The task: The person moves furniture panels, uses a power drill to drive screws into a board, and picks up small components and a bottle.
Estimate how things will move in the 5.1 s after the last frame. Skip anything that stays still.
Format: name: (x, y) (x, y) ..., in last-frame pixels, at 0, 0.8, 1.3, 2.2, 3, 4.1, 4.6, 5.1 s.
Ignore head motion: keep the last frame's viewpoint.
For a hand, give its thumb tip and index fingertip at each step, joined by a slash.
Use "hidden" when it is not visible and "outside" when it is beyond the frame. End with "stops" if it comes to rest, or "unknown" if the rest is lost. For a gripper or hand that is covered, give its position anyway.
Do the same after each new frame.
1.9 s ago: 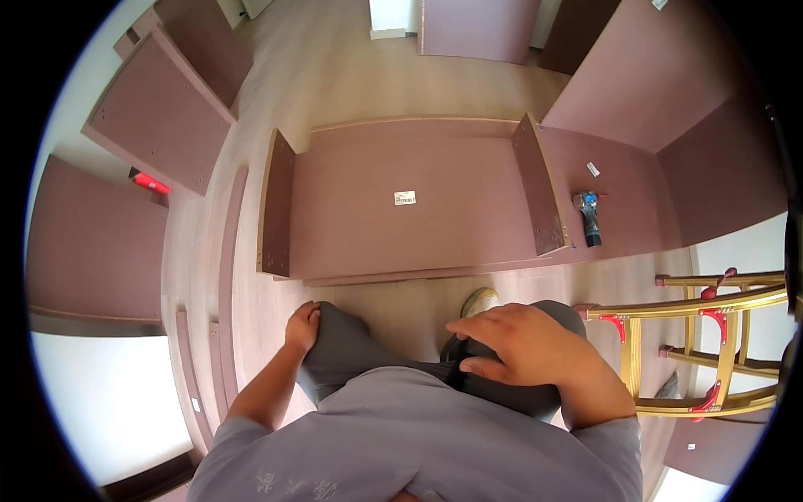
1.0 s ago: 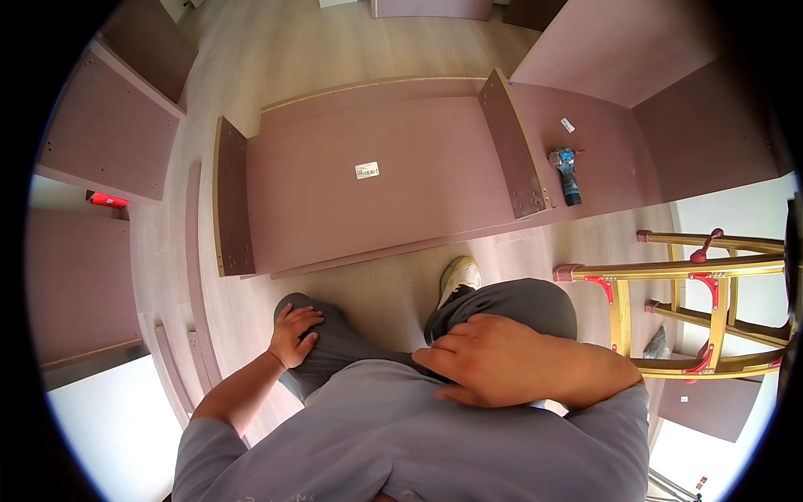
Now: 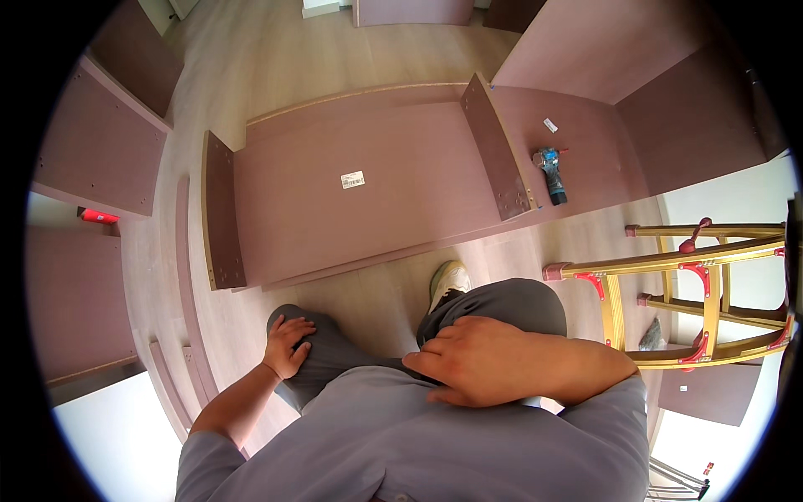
right hand: (438, 395)/(425, 364) (432, 397)/(412, 363) (431, 392)/(410, 357) (428, 390)/(407, 356) (431, 393)/(416, 362) (427, 393)/(405, 357) (425, 393)/(402, 357) (430, 395)/(417, 364)

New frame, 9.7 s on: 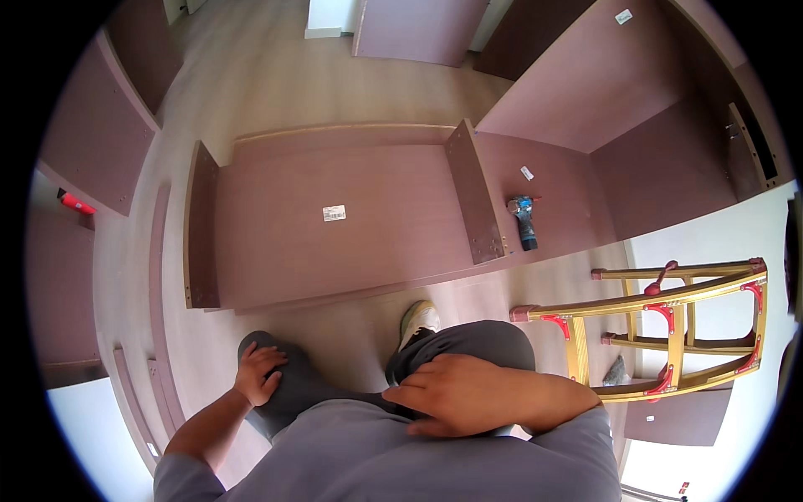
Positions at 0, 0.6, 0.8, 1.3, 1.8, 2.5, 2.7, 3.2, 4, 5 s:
right hand: (416, 430)/(393, 394) (422, 431)/(399, 396) (425, 430)/(400, 395) (426, 430)/(401, 395) (429, 430)/(401, 396) (428, 436)/(401, 404) (434, 430)/(407, 398) (452, 344)/(432, 316) (436, 362)/(438, 353) outside/(369, 486)

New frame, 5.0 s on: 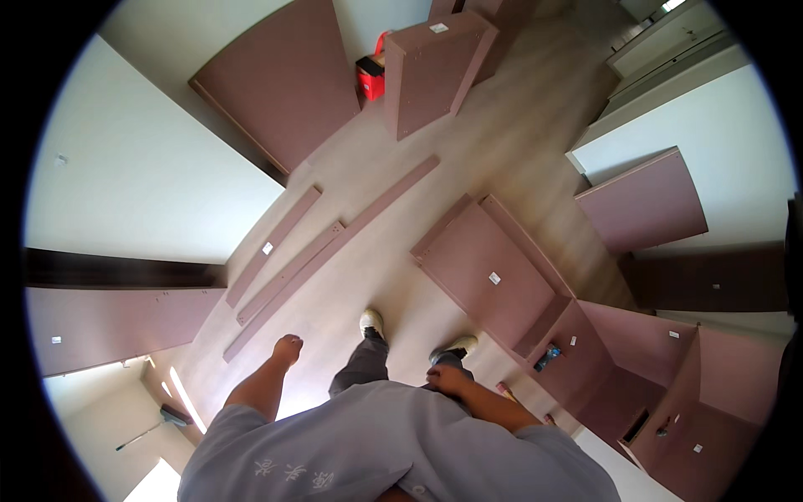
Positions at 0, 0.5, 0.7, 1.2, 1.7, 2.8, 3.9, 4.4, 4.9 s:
left hand: (300, 342)/(299, 342) (286, 321)/(286, 317) (299, 246)/(300, 246) (428, 86)/(423, 90) (550, 36)/(547, 40) outside outside outside outside
right hand: (426, 377)/(429, 374) (460, 324)/(458, 325) (456, 321)/(450, 325) (548, 167)/(545, 168) (574, 164)/(568, 165) (613, 63)/(611, 65) (621, 40)/(619, 41) (625, 19)/(625, 23) (623, 2)/(624, 5)

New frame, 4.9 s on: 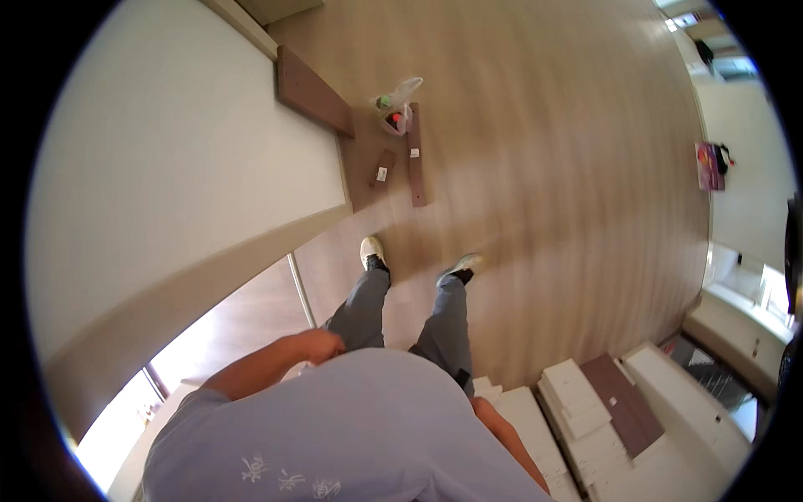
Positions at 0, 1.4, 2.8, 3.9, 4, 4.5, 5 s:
small brown board with barcode label: (381, 169) (434, 183) (454, 201) (447, 204) (452, 201) (446, 200) (444, 202)
small brown board with barcode label: hidden (387, 168) (392, 164) (460, 195) stops
left hand: (340, 358)/(335, 356) (421, 196)/(425, 173) (388, 181)/(376, 167) (449, 214)/(441, 184) (443, 211)/(435, 179) (384, 185)/(372, 176) (372, 178)/(385, 175)
right hand: (456, 407)/(458, 407) (465, 194)/(472, 178) (478, 203)/(480, 195) (492, 194)/(494, 186) stops

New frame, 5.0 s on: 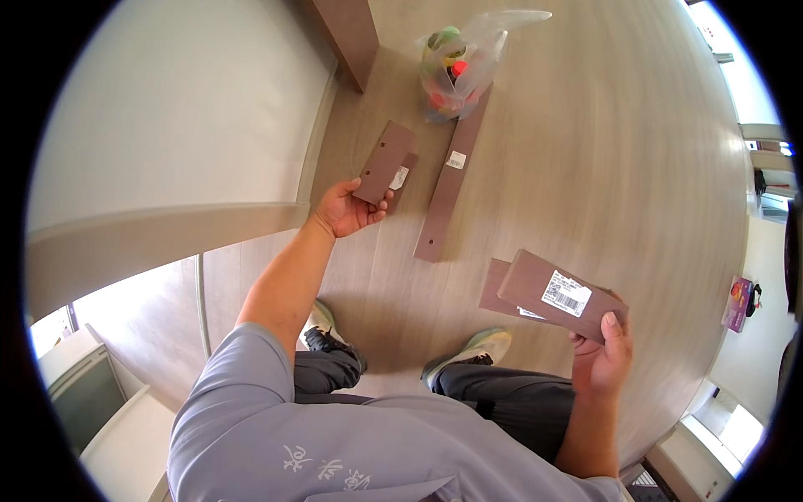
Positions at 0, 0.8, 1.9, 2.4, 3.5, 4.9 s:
small brown board with barcode label: (498, 291) (497, 292) (443, 367) (446, 358) (457, 363) (436, 413)
small brown board with barcode label: (562, 295) (561, 297) (448, 392) (452, 381) (448, 364) (435, 409)
small brown board with barcode label: (383, 163) (395, 168) (488, 385) (493, 373) (468, 391) (440, 436)
small brown board with barcode label: (400, 178) (405, 175) (452, 358) (453, 353) (470, 369) (439, 427)
left hand: (358, 177)/(385, 181) (395, 205)/(370, 172) (400, 397)/(427, 393) (426, 430)/(428, 355) (434, 358)/(457, 341) (440, 401)/(463, 405)
right hand: (614, 314)/(609, 289) (608, 318)/(608, 292) (509, 360)/(488, 303) (486, 371)/(502, 310) (353, 456)/(366, 453) outside

